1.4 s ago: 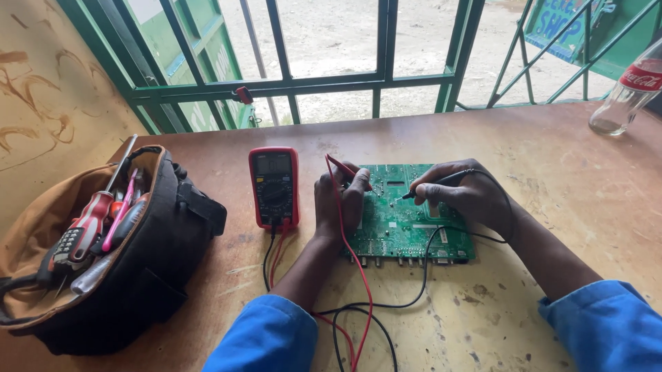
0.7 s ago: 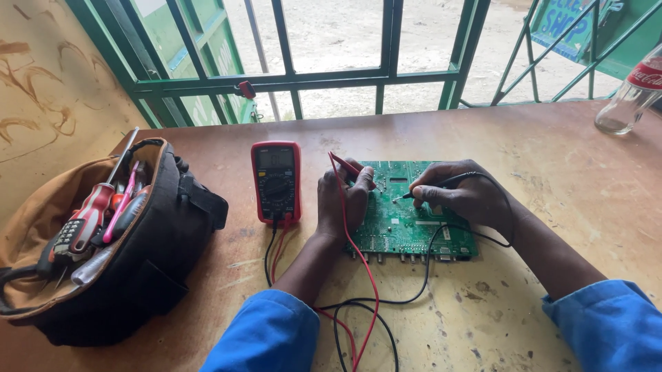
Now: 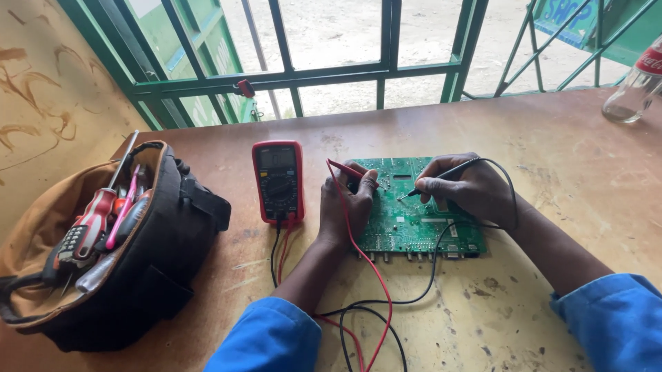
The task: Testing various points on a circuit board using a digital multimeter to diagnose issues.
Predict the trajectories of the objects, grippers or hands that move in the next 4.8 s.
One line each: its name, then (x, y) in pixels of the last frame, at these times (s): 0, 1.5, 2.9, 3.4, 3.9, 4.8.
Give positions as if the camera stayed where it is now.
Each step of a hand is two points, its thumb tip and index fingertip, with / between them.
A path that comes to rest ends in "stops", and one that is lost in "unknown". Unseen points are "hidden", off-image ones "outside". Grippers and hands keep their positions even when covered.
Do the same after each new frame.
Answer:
black multimeter probe: (437, 180) (437, 194) (441, 208) stops
right hand: (421, 188)/(417, 192) (412, 195)/(405, 192) (414, 220)/(416, 224) stops

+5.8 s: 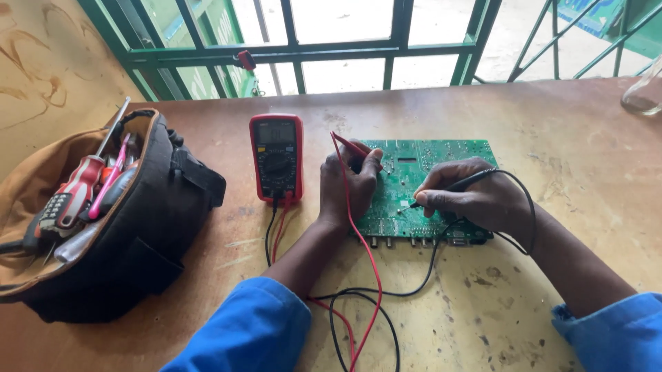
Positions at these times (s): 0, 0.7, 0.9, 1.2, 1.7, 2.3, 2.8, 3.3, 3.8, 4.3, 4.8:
black multimeter probe: (448, 189) (447, 191) (446, 190) (448, 187) (526, 144) (515, 147) stops
right hand: (415, 199)/(419, 207) (415, 203)/(414, 209) (416, 203)/(416, 207) (418, 199)/(412, 194) (500, 145)/(500, 144) (492, 143)/(490, 144) (492, 146)/(489, 149) (495, 146)/(494, 150) (495, 145)/(496, 151) (493, 145)/(493, 152) (492, 147)/(492, 157)

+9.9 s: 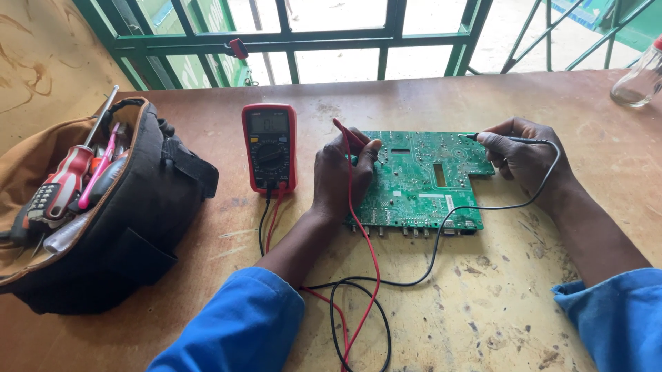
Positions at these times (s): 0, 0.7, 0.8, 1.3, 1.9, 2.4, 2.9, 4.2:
black multimeter probe: (503, 138) (459, 152) (450, 159) (444, 163) (446, 170) (445, 170) (446, 170) (440, 162)
right hand: (480, 136)/(483, 142) (448, 155)/(438, 156) (434, 162)/(425, 165) (430, 166)/(421, 168) (430, 172)/(424, 168) (429, 172)/(424, 170) (428, 171)/(423, 170) (423, 163)/(415, 160)

